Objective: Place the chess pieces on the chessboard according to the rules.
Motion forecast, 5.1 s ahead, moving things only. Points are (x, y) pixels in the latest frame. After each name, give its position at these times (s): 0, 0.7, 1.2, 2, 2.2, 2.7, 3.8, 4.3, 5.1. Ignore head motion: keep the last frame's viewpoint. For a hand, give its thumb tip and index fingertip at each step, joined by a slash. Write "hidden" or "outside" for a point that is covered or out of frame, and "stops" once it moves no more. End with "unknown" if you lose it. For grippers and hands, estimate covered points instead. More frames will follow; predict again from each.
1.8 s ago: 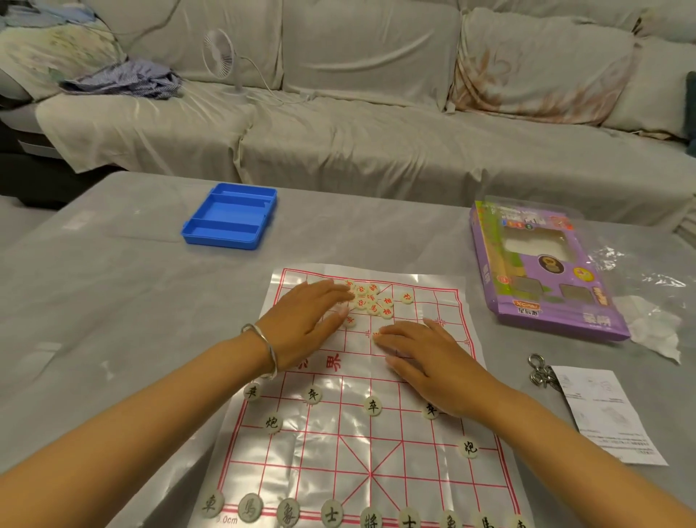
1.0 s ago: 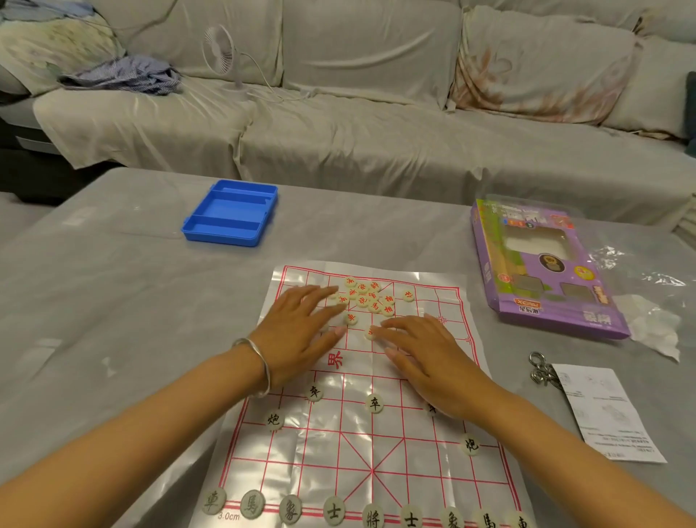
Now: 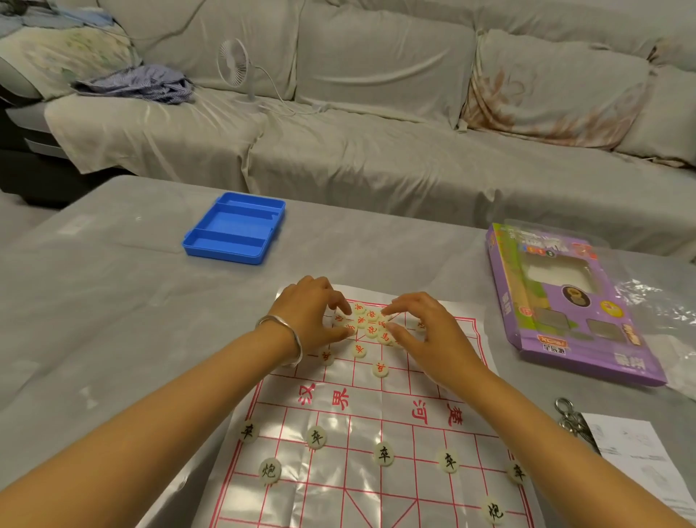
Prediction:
red soldier chess piece: hidden (403, 339) (436, 360) (437, 373) stops
red soldier chess piece: hidden hidden hidden hidden hidden hidden hidden (360, 310) (473, 359)
left hand: (358, 324)/(353, 304) (410, 342)/(415, 310) (363, 338)/(364, 327) (368, 349)/(372, 332) (371, 346)/(370, 329) (345, 315)/(351, 296) (357, 333)/(367, 311) (364, 308)/(365, 294) (470, 371)/(481, 322)
right hand: (382, 323)/(378, 311) (408, 333)/(407, 317) (435, 352)/(432, 347) (431, 372)/(431, 357) (431, 372)/(430, 358) (424, 332)/(423, 320) (381, 331)/(370, 308) (416, 309)/(404, 295) (474, 362)/(465, 343)

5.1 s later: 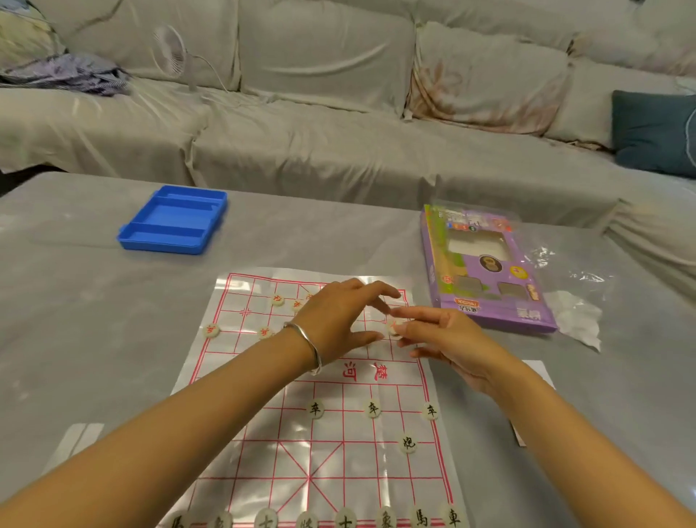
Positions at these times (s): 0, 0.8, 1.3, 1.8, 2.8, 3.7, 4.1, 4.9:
red soldier chess piece: (391, 321) (416, 339) stops
red cannon chess piece: hidden hidden hidden hidden (379, 284) (387, 316) (388, 323) hidden
left hand: (389, 331)/(397, 289) (313, 295)/(315, 282) (282, 289)/(285, 276) (273, 293)/(286, 284) (337, 327)/(352, 309) (322, 282)/(330, 270) (310, 291)/(317, 277) (311, 289)/(295, 283)
right hand: (392, 323)/(387, 309) (413, 332)/(413, 332) (408, 339)/(413, 327) (355, 298)/(343, 285) (373, 279)/(378, 276) (386, 308)/(381, 301) (385, 320)/(381, 311) (342, 293)/(340, 275)

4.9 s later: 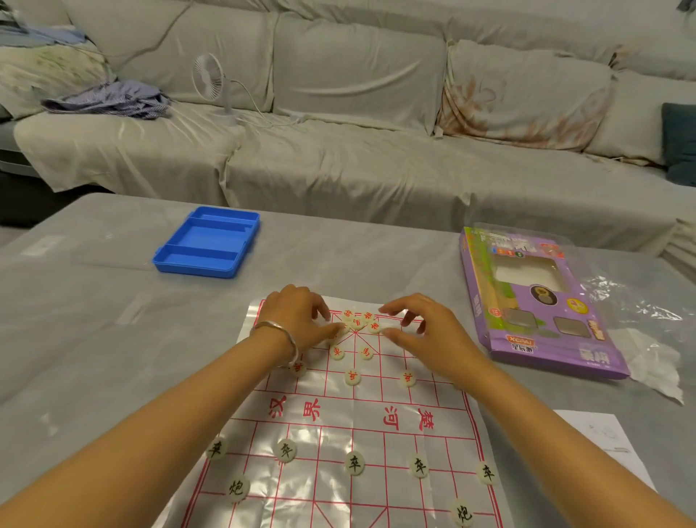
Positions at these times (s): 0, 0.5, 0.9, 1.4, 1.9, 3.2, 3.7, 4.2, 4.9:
red cannon chess piece: (335, 336) (334, 337) (276, 321) (274, 341) (277, 341) hidden hidden (277, 341) (277, 341)
red advisor chess piece: (311, 331) (311, 331) (311, 331) (311, 331) (311, 331) (310, 330) (335, 296) (398, 316) (391, 322)
red advisor chess piece: (393, 331) (393, 331) hidden hidden hidden (395, 345) (445, 313) (443, 323) (437, 321)
left hand: (346, 319)/(328, 310) (351, 316)/(337, 309) (280, 322)/(281, 304) (281, 339)/(280, 319) (283, 340)/(280, 317) (308, 327)/(313, 304) (340, 296)/(337, 287) (405, 314)/(401, 303) (399, 322)/(393, 309)
right hand: (380, 326)/(378, 306) (383, 331)/(380, 319) (366, 333)/(358, 326) (358, 337)/(348, 331) (376, 330)/(366, 324) (386, 343)/(385, 326) (437, 311)/(435, 300) (436, 318)/(434, 308) (432, 310)/(430, 304)

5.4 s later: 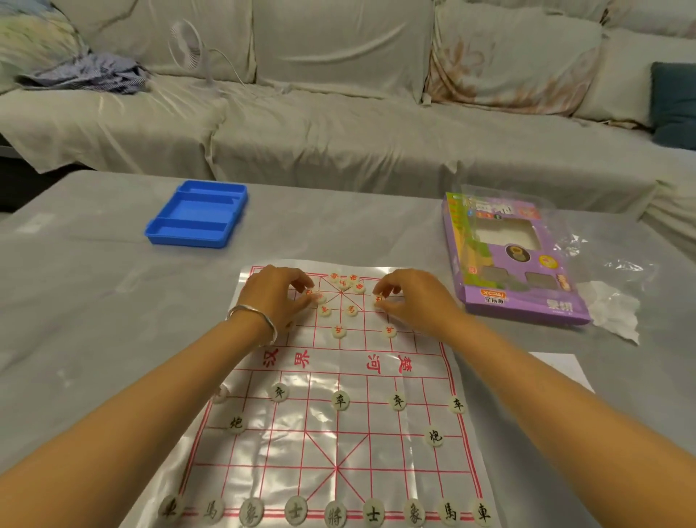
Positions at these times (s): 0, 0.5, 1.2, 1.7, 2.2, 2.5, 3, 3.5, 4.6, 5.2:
red advisor chess piece: (318, 297) (306, 272) (307, 297) stops
red advisor chess piece: (378, 300) (409, 274) (367, 304) stops
red chariot chess piece: (324, 310) (324, 310) (324, 309) (330, 274) (277, 254) (258, 274) (256, 272) (253, 269) hidden (254, 271)
red horse chess piece: (344, 284) (344, 284) (344, 284) (344, 284) (344, 284) (344, 284) (344, 284) (344, 284) (343, 281) (277, 271)
left hand: (316, 292)/(312, 281) (315, 270)/(307, 261) (329, 309)/(332, 285) (337, 277)/(332, 263) (259, 255)/(259, 242) (249, 277)/(252, 258) (262, 269)/(257, 258) (260, 268)/(255, 257) (284, 276)/(283, 254) (258, 271)/(258, 258)
right hand: (372, 298)/(371, 287) (404, 272)/(404, 264) (350, 306)/(349, 292) (343, 272)/(339, 270) (273, 251)/(276, 253) (257, 271)/(261, 270) (280, 248)/(276, 247) (308, 229)/(302, 228) (335, 278)/(338, 269) (271, 267)/(277, 258)

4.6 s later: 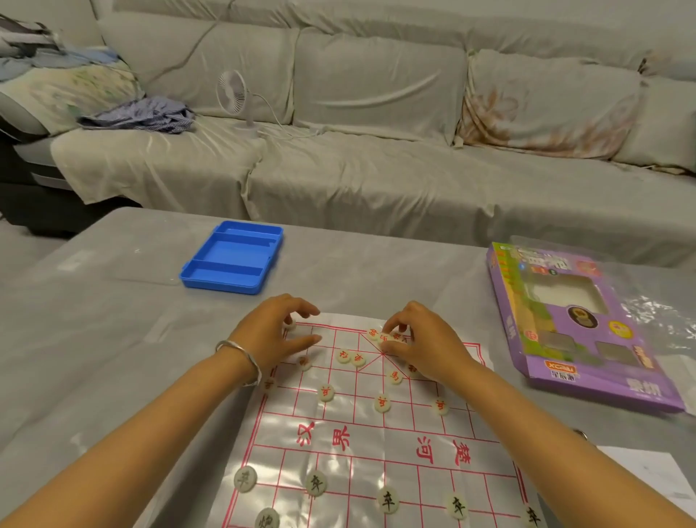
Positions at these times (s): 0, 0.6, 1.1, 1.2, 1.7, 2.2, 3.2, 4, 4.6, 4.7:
red horse chess piece: (384, 340) (312, 325) stops
red chariot chess piece: (359, 360) (359, 360) (359, 360) (359, 360) (359, 360) (358, 359) (345, 327) (473, 345) stops
left hand: (321, 333)/(320, 307) (293, 323)/(293, 309) (294, 322)/(294, 306) (295, 322)/(293, 302) (343, 335)/(344, 326) (355, 363)/(358, 338) (353, 329)/(346, 313) (484, 339)/(470, 328) (472, 326)/(455, 314) (435, 305)/(421, 300)
right hand: (376, 337)/(379, 325) (307, 320)/(312, 309) (306, 322)/(314, 310) (312, 314)/(318, 299) (415, 331)/(414, 324) (400, 355)/(396, 344) (396, 343)/(392, 333) (504, 329)/(501, 320) (499, 332)/(498, 320) (486, 334)/(484, 320)

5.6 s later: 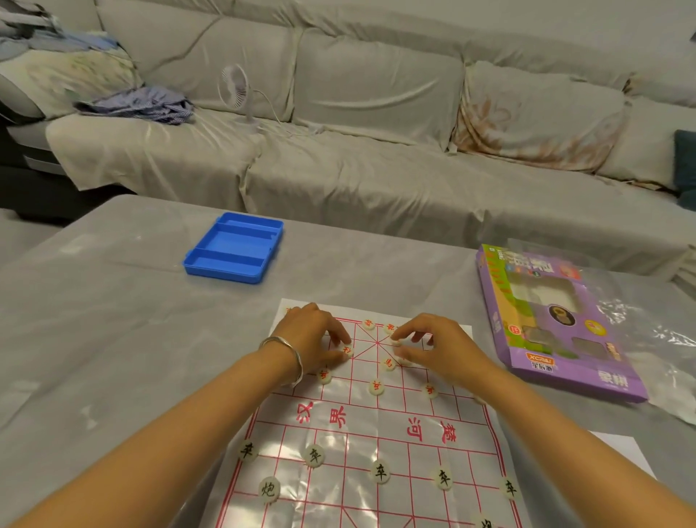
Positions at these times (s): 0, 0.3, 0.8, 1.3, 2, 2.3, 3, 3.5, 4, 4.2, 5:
red horse chess piece: (389, 364) (390, 364) (417, 312) (432, 333) (445, 335) (445, 336) hidden hidden hidden hidden hidden
red elephant chess piece: (395, 339) (395, 339) (395, 339) (395, 339) (395, 339) (395, 339) (382, 345) (381, 344) (323, 294) (332, 310) (334, 318)
red elephant chess piece: (390, 328) (390, 328) (390, 328) (390, 328) (390, 328) (390, 328) (393, 339) (395, 348) (392, 306) (387, 309) (397, 304)
left hand: (353, 347)/(351, 330) (363, 351)/(362, 330) (308, 297)/(310, 293) (390, 296)/(394, 294) (370, 295)/(376, 289) (358, 296)/(365, 286) (340, 320)/(345, 313) (388, 341)/(387, 324) (330, 293)/(329, 280) (339, 308)/(337, 298) (341, 315)/(335, 302)
right hand: (392, 344)/(387, 334) (383, 364)/(379, 347) (412, 313)/(407, 302) (422, 327)/(429, 320) (439, 337)/(438, 327) (434, 331)/(434, 318) (380, 345)/(373, 330) (385, 346)/(389, 334) (390, 305)/(386, 294) (385, 306)/(381, 298) (396, 303)/(391, 293)

